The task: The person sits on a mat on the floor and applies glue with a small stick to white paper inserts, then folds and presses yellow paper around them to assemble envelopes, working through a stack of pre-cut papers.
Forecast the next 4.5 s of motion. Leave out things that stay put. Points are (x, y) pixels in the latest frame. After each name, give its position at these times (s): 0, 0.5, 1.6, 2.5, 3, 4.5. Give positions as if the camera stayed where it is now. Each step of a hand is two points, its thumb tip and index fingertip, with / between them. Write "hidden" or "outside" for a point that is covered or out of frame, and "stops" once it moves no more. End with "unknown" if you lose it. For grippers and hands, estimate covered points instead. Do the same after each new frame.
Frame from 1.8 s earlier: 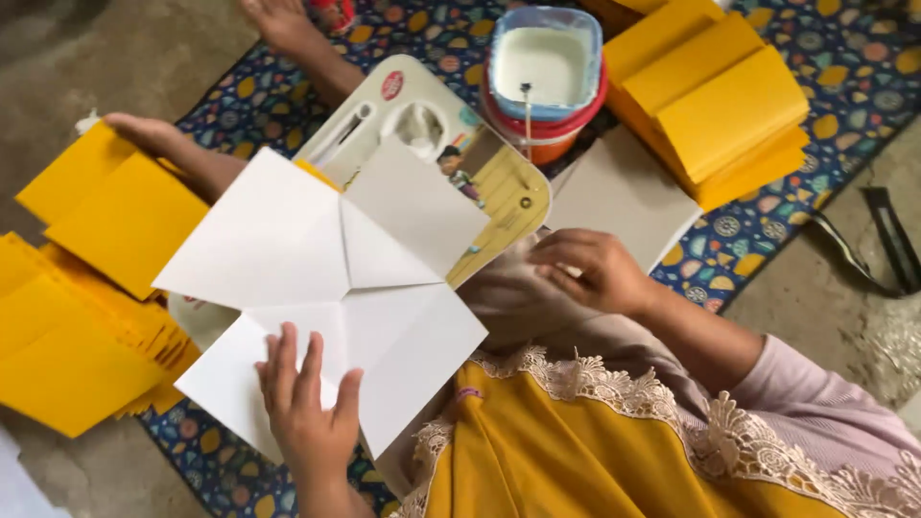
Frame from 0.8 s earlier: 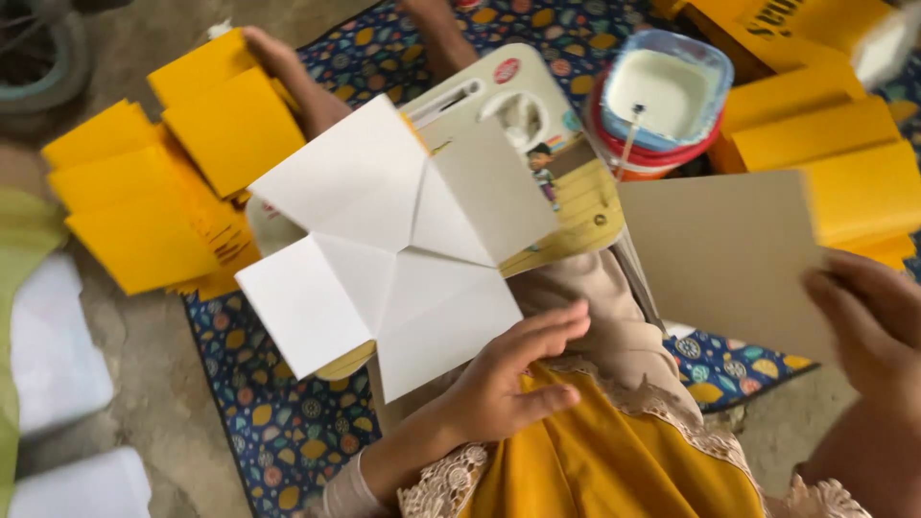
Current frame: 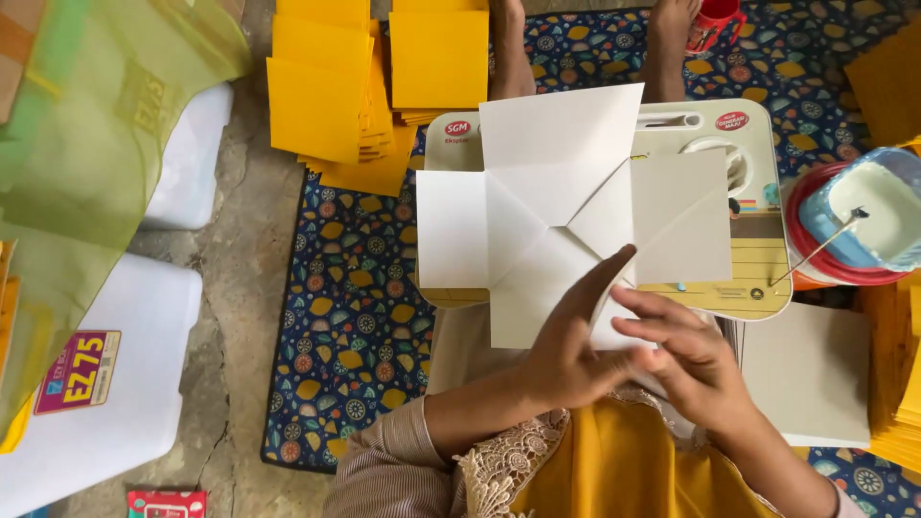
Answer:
grey cardboard square: (616, 309) (627, 265) (576, 230) (572, 222) (569, 218) (568, 216)
left hand: (651, 357)/(625, 255) (571, 294)/(547, 245) (531, 245)/(533, 209) (556, 267)/(549, 223) (555, 265)/(548, 221) (563, 273)/(581, 249)
right hand: (638, 355)/(617, 330) (692, 310)/(703, 277) (615, 171)/(589, 161) (624, 244)/(633, 211) (620, 241)/(632, 210) (617, 242)/(626, 214)

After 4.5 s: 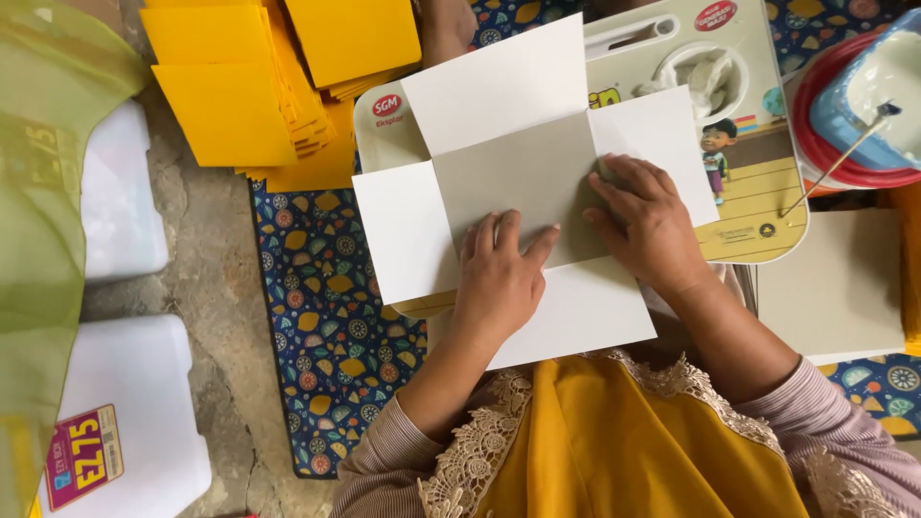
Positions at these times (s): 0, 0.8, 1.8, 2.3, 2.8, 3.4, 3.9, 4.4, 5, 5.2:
thin glue applicator stick: (838, 161) (838, 161) (857, 144) (902, 143) (901, 144) (898, 147) (907, 150) (886, 158) (901, 159) outside
blue plastic glue tub: (878, 101) (878, 101) (878, 101) (878, 101) (878, 101) (878, 101) (878, 101) (844, 112) (856, 115) (851, 116)
left hand: (538, 263)/(551, 232) (557, 268)/(574, 226) (552, 273)/(582, 228) (552, 273)/(581, 228) (552, 273)/(582, 229) (551, 254)/(565, 206) (829, 180)/(821, 55) (871, 194)/(797, 67) (895, 180)/(831, 69) (872, 177)/(812, 74)
right hand: (588, 213)/(592, 180) (646, 219)/(644, 203) (840, 188)/(836, 177) outside outside outside outside outside outside outside

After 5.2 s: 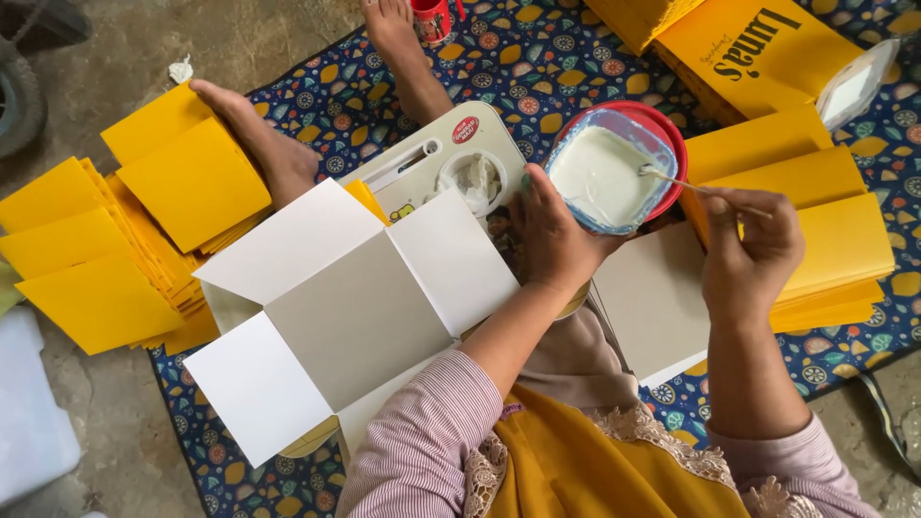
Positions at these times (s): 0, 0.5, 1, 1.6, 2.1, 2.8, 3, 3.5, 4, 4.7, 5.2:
thin glue applicator stick: (684, 184) (624, 177) (601, 187) (601, 187) (579, 163) (596, 206) (603, 164) (601, 183) (600, 201) (621, 211) (619, 238)
right hand: (713, 201)/(731, 204) (640, 182)/(646, 177) (615, 183)/(611, 181) (608, 172)/(598, 164) (592, 160)/(588, 146) (617, 198)/(607, 188) (613, 156)/(613, 148) (600, 179)/(601, 172) (620, 200)/(607, 188) (652, 228)/(648, 221) (644, 251)/(653, 254)

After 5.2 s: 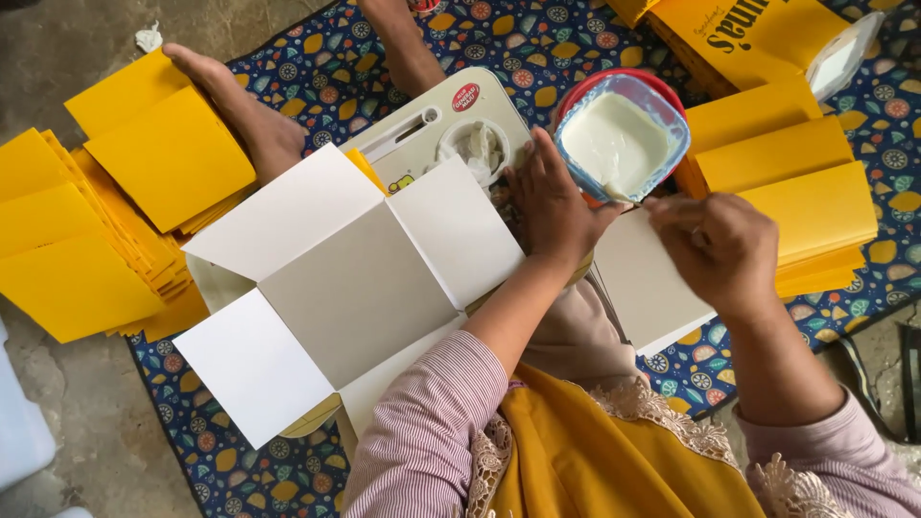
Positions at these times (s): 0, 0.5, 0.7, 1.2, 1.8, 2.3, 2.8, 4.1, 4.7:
thin glue applicator stick: (633, 201) (612, 174) (597, 176) (604, 172) (625, 192) (617, 218) (617, 190) (611, 206) (621, 224)
left hand: (628, 201)/(541, 133) (627, 199)/(536, 133) (620, 193)/(536, 134) (622, 198)/(538, 137) (629, 215)/(532, 156) (494, 360)/(505, 346) (356, 353)/(339, 339) (385, 437)/(391, 437) (402, 369)/(384, 340)
right hand: (657, 214)/(668, 216) (636, 180)/(653, 196) (610, 181)/(624, 190) (624, 173)/(641, 190) (650, 197)/(667, 222) (620, 236)/(635, 253) (635, 202)/(653, 229) (628, 221)/(645, 262) (656, 237)/(674, 264)

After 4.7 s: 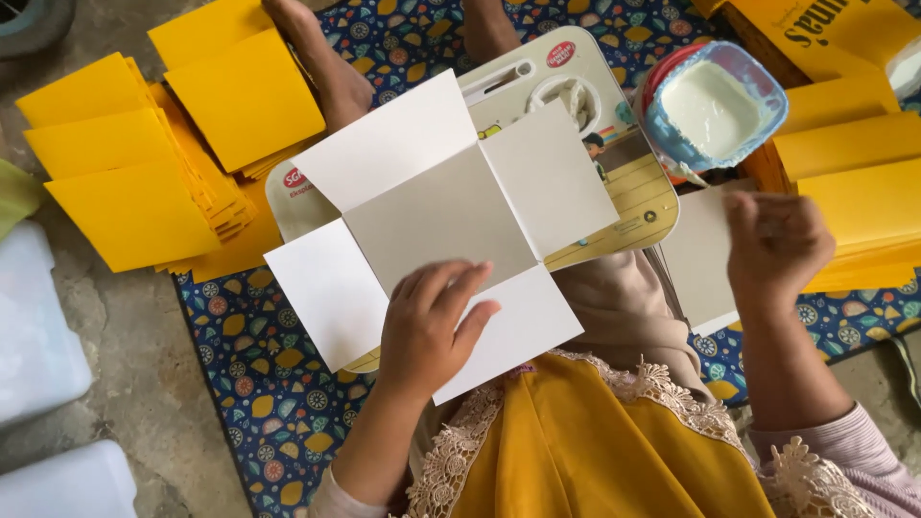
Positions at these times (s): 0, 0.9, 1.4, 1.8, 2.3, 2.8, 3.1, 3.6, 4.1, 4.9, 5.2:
thin glue applicator stick: (704, 183) (720, 170) (667, 218) (571, 252) (565, 250) (563, 251) (601, 224) (722, 169) (711, 186) (738, 203) (602, 158)
left hand: (495, 300)/(485, 267) (529, 249)/(517, 211) (508, 240)/(517, 215) stops
right hand: (739, 196)/(759, 220) (734, 192)/(746, 222) (726, 218)/(750, 240) (610, 240)/(626, 256) (597, 245)/(616, 263) (590, 247)/(613, 265) (638, 222)/(657, 237) (729, 183)/(748, 219) (714, 208)/(730, 241) (785, 196)/(781, 204) (652, 157)/(672, 161)

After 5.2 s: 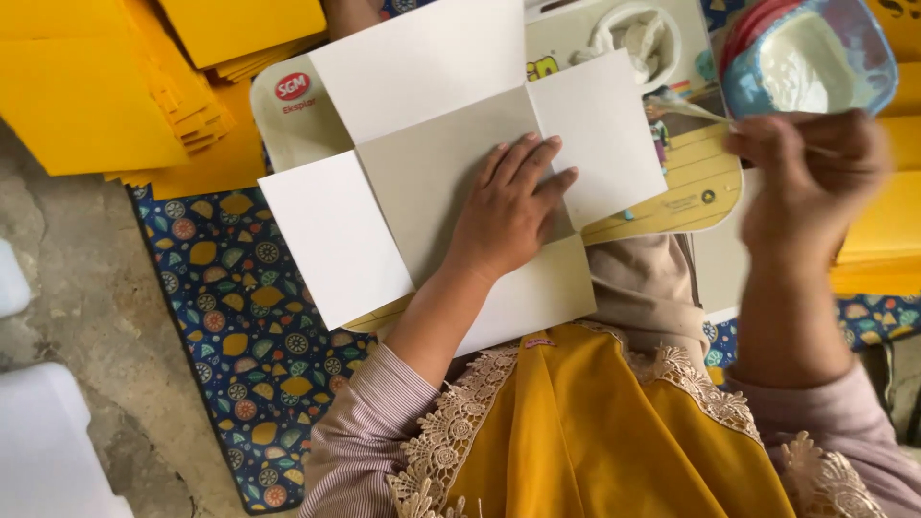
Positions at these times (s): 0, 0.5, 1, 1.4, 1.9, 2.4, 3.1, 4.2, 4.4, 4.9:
thin glue applicator stick: (698, 112) (570, 94) (604, 75) (608, 78) (574, 95) (613, 89) (653, 65) (625, 83) (667, 68) (655, 96)
right hand: (765, 120)/(792, 130) (595, 98)/(620, 115) (627, 88)/(641, 103) (628, 95)/(645, 127) (585, 116)/(602, 144) (633, 106)/(643, 118) (672, 86)/(674, 97) (645, 102)/(657, 121) (692, 76)/(701, 88) (688, 96)/(704, 109)

